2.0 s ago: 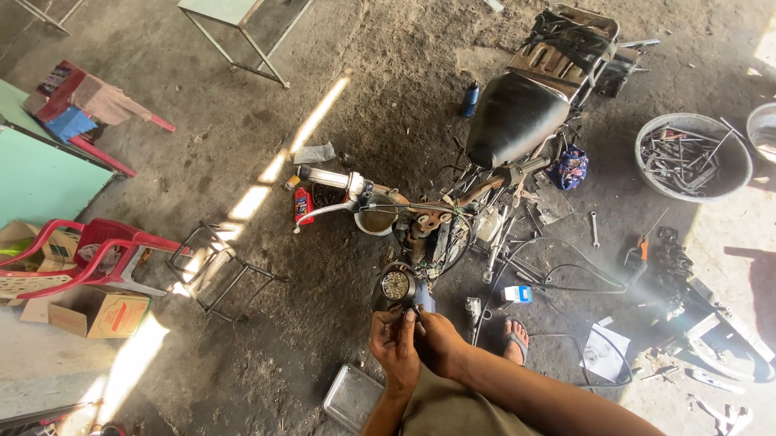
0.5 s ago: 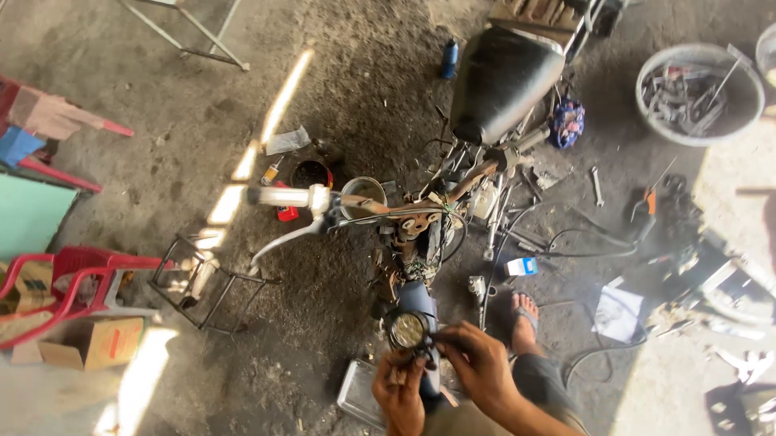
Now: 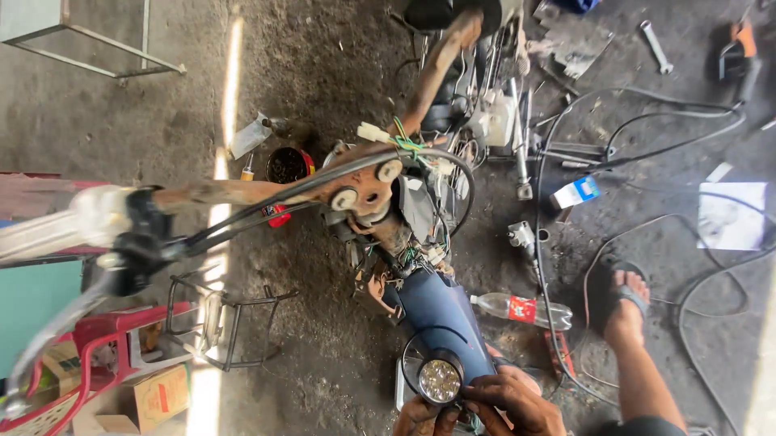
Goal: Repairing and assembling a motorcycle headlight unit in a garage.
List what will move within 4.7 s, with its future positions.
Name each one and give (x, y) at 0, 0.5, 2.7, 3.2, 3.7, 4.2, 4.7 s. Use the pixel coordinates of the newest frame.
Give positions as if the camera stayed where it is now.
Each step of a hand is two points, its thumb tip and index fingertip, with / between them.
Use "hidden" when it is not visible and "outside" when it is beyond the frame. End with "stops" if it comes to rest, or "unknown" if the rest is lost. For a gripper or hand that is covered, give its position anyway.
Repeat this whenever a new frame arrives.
black round LED headlight: (439, 378) (478, 349) (502, 333) (510, 318) (522, 322) (523, 316) (519, 307)
right hand: (472, 402)/(474, 391) (505, 371)/(511, 372) (522, 349)/(521, 331) (533, 342)/(530, 309) (538, 346)/(536, 308) (540, 337)/(533, 310) (534, 336)/(530, 302)

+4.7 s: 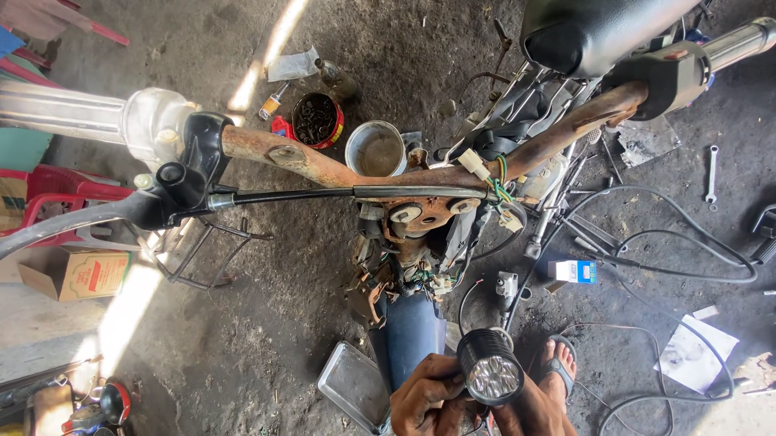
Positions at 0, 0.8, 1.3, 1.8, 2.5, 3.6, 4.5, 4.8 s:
black round LED headlight: (490, 367) (477, 306) (476, 236) (499, 282) (524, 241) (539, 243) (544, 246) (536, 249)
left hand: (476, 384)/(458, 390) (453, 323)/(438, 324) (446, 249)/(434, 243) (449, 258)/(446, 248) (461, 223)/(449, 209) (485, 217)/(446, 190) (499, 228)/(469, 210) (495, 230)/(465, 216)
right hand: (493, 398)/(501, 361) (496, 355)/(501, 272) (478, 276)/(498, 195) (511, 311)/(509, 248) (528, 283)/(557, 196) (551, 284)/(574, 220) (523, 274)/(563, 202) (510, 277)/(566, 208)

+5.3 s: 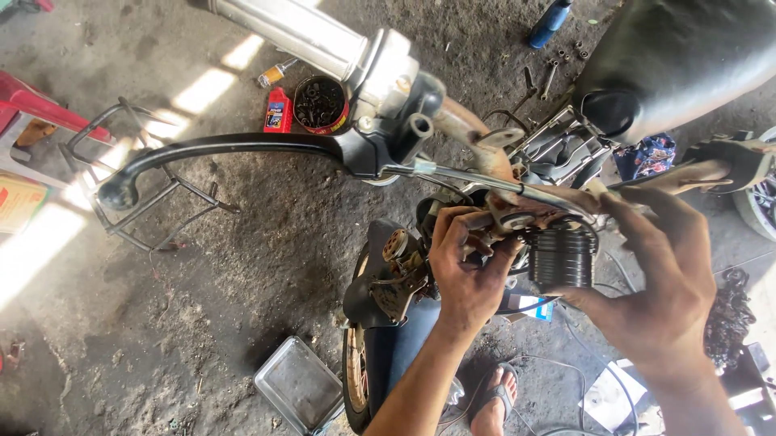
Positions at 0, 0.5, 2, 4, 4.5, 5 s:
black round LED headlight: (561, 257) (496, 263) (474, 280) hidden hidden outside
left hand: (520, 238)/(497, 220) (466, 248)/(448, 233) (452, 249)/(435, 235) unknown
right hand: (545, 284)/(615, 192) (488, 300)/(504, 202) (465, 324)/(486, 200) unknown

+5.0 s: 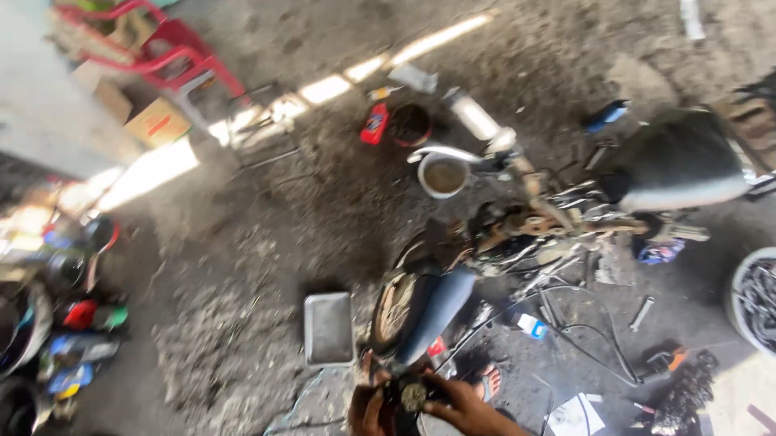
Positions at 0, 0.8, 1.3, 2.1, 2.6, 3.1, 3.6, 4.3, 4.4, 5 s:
black round LED headlight: (409, 396) hidden hidden (353, 248) (296, 209) (334, 131) (381, 107) (424, 88) (427, 82) (427, 107)
red round tin of nuts and bolts: (410, 125) (410, 125) (410, 125) (410, 125) (410, 125) (410, 125) (410, 125) (410, 125) (410, 125) (482, 120)

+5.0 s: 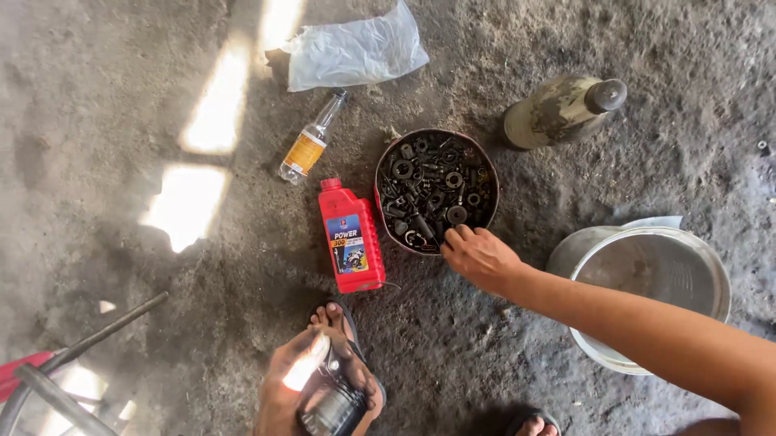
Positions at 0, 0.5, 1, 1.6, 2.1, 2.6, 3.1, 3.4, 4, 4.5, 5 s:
black round LED headlight: (332, 406) (332, 398) (340, 408) (334, 428) (339, 427) (341, 430) (346, 424) (348, 420) (360, 409) (376, 407) (379, 392)
red round tin of nuts and bolts: (436, 191) (456, 229) (462, 251) stops
small steel bolt: hidden hidden hidden hidden hidden hidden hidden hidden (404, 288) (390, 342) (386, 327)
left hand: (313, 331)/(340, 347) (302, 328)/(332, 334) (319, 334)/(345, 342) (314, 352)/(343, 362) (317, 351)/(344, 362) (319, 356)/(348, 366) (328, 348)/(352, 355) (328, 346)/(353, 353) (341, 348)/(364, 343) (368, 354)/(378, 345) (350, 342)/(370, 332)
right hand: (465, 257)/(452, 245) (455, 298)/(446, 287) (487, 269)/(470, 253) (493, 263)/(488, 256) (476, 292)/(462, 280) (487, 262)/(481, 252) (473, 246)/(455, 225) (459, 229)/(444, 208) (423, 298)/(415, 280) (409, 341)/(399, 333) (409, 328)/(399, 318)

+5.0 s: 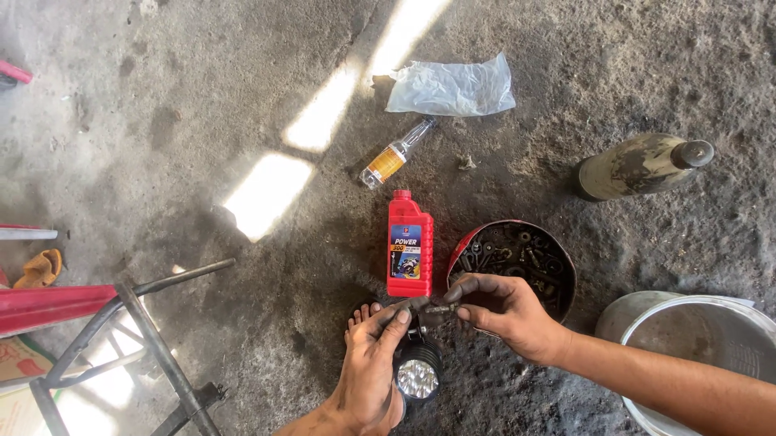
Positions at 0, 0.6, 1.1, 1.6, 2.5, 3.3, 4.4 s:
black round LED headlight: (417, 369) (436, 370) (444, 367) (449, 354) (462, 336) (456, 356) (459, 354)
small steel bolt: (439, 309) (430, 327) (448, 304) (427, 311) (427, 318) (433, 324) (433, 319)
left hand: (401, 314)/(418, 313) (417, 333)/(434, 302) (428, 334)/(441, 305) (433, 337)/(428, 293) (420, 326)/(418, 305) (431, 342)/(426, 313) (427, 334)/(427, 310)
right hand: (461, 314)/(453, 304) (442, 342)/(437, 320) (459, 316)/(451, 294) (449, 333)/(453, 309) (445, 361)/(445, 302) (450, 323)/(447, 321) (452, 322)/(444, 318)

